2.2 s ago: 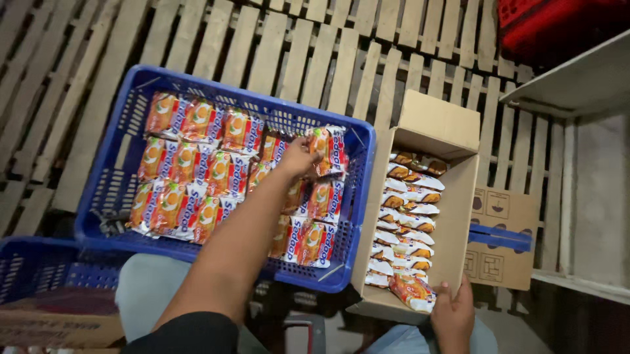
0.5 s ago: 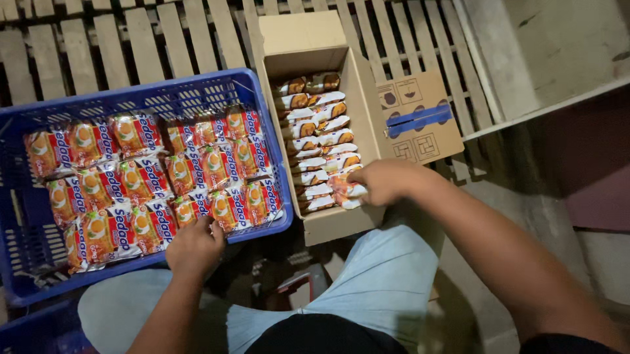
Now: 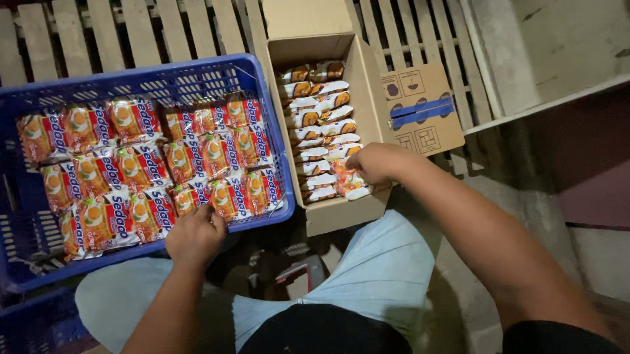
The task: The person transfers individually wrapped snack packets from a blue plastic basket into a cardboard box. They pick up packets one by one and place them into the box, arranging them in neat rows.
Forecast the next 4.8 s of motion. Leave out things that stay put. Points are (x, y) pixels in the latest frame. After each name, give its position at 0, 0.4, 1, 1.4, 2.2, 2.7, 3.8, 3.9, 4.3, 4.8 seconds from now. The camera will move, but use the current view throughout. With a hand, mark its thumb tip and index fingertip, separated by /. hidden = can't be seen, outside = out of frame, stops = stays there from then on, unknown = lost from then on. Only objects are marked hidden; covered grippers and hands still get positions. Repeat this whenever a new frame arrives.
orange Sedaap noodle packet: (253, 146) (253, 146) (253, 146) (253, 146) (253, 146) (253, 146) (236, 148) (233, 148) (266, 189) (340, 143)
left hand: (214, 215)/(211, 210) (217, 214)/(212, 212) (217, 214)/(212, 214) (215, 215)/(212, 215) (218, 215)/(213, 214) (220, 216)/(214, 213) (230, 157)/(215, 143) (224, 163)/(197, 136) (251, 201)/(235, 181) (220, 210)/(209, 206)
right hand: (359, 175)/(348, 169) (374, 156)/(380, 137) (339, 168)/(341, 165) (343, 163)/(348, 169) (356, 160)/(355, 151) (354, 182)/(358, 158) (378, 181)/(392, 146) (384, 177)/(403, 144) (291, 252)/(291, 211) (379, 159)/(357, 133)

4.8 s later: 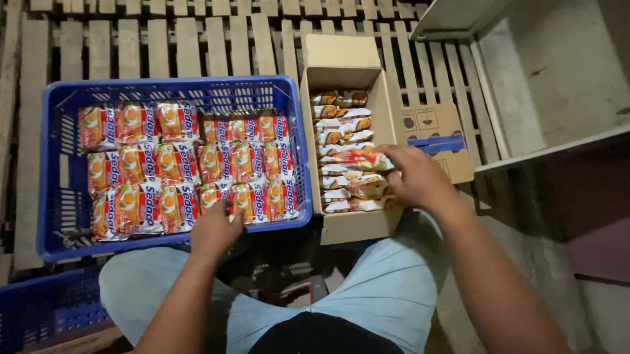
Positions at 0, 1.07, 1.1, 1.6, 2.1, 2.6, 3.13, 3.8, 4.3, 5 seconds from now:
orange Sedaap noodle packet: (362, 159) (359, 179) (360, 180) (361, 175) (370, 180) stops
orange Sedaap noodle packet: (246, 161) (246, 161) (246, 161) (246, 161) (246, 161) (246, 161) (248, 164) (234, 173) (304, 223) (362, 166)
left hand: (242, 212)/(232, 208) (235, 216)/(231, 214) (235, 216)/(231, 214) (235, 216)/(232, 213) (231, 204)/(228, 207) (219, 159)/(226, 154) (247, 155)/(244, 151) (197, 147)/(201, 135) (275, 204)/(282, 221) (231, 216)/(228, 216)
right hand: (397, 177)/(379, 152) (359, 176)/(356, 176) (358, 174)/(355, 174) (375, 163)/(367, 158) (374, 191)/(375, 172) (379, 193)/(378, 173) (380, 192)/(380, 173) (382, 215)/(404, 184) (341, 240)/(309, 216) (375, 172)/(358, 161)

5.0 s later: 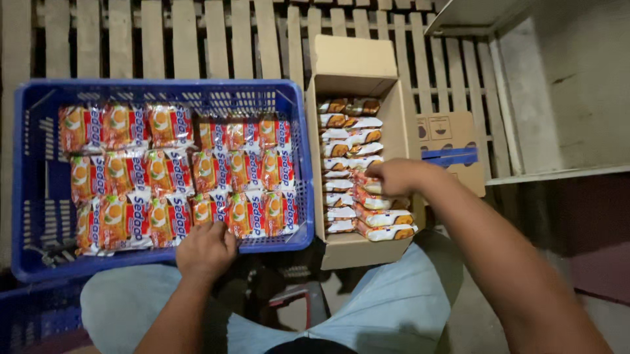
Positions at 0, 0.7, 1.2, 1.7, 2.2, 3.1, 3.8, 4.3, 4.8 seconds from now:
orange Sedaap noodle packet: (280, 212) (280, 212) (280, 212) (280, 212) (280, 212) (273, 207) (288, 232) (382, 169) (369, 164)
left hand: (226, 232)/(223, 232) (228, 234)/(223, 233) (228, 234)/(224, 233) (228, 232)/(224, 228) (231, 234)/(226, 231) (267, 206)/(266, 185) (269, 217)/(277, 220) (234, 226)/(225, 226) (231, 228)/(226, 227)
right hand: (384, 191)/(364, 177) (365, 177)/(358, 178) (361, 182)/(358, 179) (397, 186)/(404, 164) (385, 211)/(391, 187) (388, 210)/(391, 188) (306, 280)/(314, 249) (420, 198)/(404, 166) (388, 189)/(371, 162)

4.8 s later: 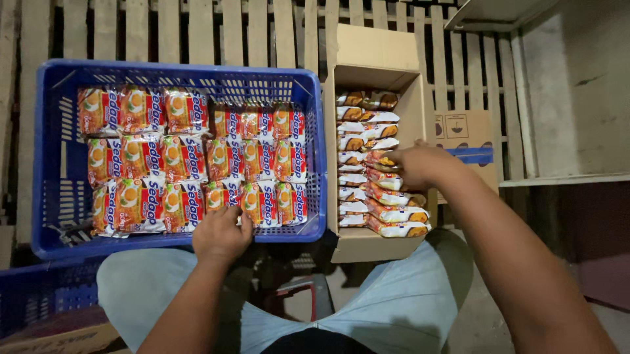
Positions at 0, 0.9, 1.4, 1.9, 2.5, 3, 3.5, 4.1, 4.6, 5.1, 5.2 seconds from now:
orange Sedaap noodle packet: (258, 205) (258, 205) (258, 205) (262, 207) (256, 192) (295, 260) (428, 132) (381, 145) (393, 145) stops
left hand: (244, 217)/(238, 216) (245, 216)/(241, 215) (242, 203)/(239, 203) (243, 219)/(256, 194) (232, 169)/(238, 152) (288, 224)/(289, 245) (246, 213)/(239, 215) (247, 209)/(238, 215) (243, 209)/(238, 211) (247, 214)/(242, 217) (247, 212)/(242, 217)
right hand: (403, 186)/(386, 159) (400, 205)/(420, 176) (403, 209)/(420, 187) (404, 210)/(435, 186) (423, 227)/(459, 208) (322, 292)/(300, 268) (446, 151)/(437, 118) (402, 149)/(366, 141) (409, 151)/(398, 117) (393, 200)/(408, 194) (399, 204)/(420, 180)

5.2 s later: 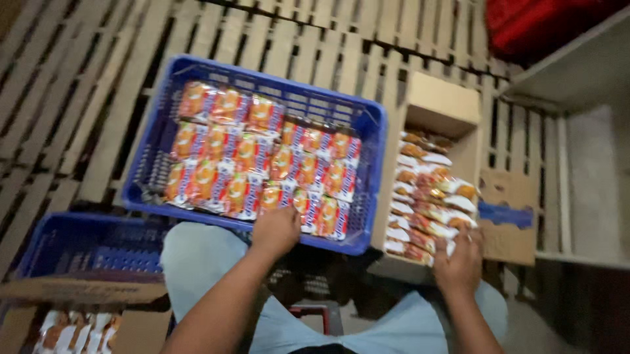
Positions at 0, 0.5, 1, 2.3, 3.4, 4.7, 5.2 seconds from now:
orange Sedaap noodle packet: (277, 197) (277, 197) (278, 205) (358, 240) (434, 168) (450, 165) (450, 165)
left hand: (297, 215)/(290, 219) (264, 185)/(275, 175) (270, 205)/(280, 177) (343, 206)/(338, 196) (301, 210)/(292, 210) (277, 198)/(287, 194) (293, 170)/(299, 153)
right hand: (441, 241)/(464, 222) (450, 245)/(473, 229) (452, 244)/(474, 227) (393, 267)/(381, 237) (449, 184)/(442, 176) (445, 246)/(460, 227) (448, 247)/(463, 226)

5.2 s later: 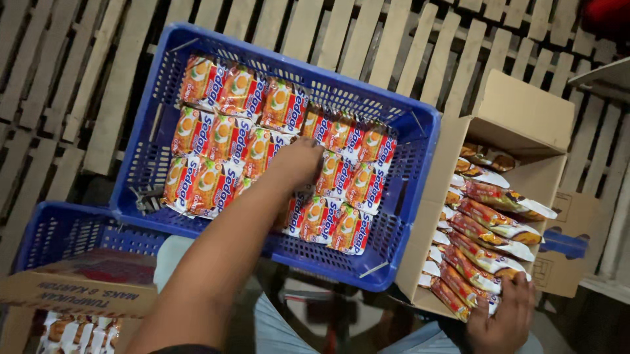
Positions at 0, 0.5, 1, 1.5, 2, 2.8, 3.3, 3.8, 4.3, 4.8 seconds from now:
orange Sedaap noodle packet: (307, 172) (319, 176) (341, 230) (410, 317) (554, 176) (496, 179) (513, 183) stops
left hand: (311, 175)/(319, 154) (305, 196)/(313, 169) (315, 223)/(339, 169) (354, 244)/(356, 227) (307, 232)/(295, 229) (306, 228)/(296, 230) (308, 233)/(297, 232) (334, 189)/(332, 190) (377, 134)/(368, 127) (389, 145)/(379, 137)
right hand: (485, 299)/(507, 277) (482, 297)/(503, 278) (488, 327)/(542, 318) (428, 352)/(423, 317) (577, 205)/(561, 158) (528, 207)/(503, 173) (518, 274)/(556, 252) (477, 289)/(505, 265) (489, 289)/(521, 270) (487, 291)/(521, 272)

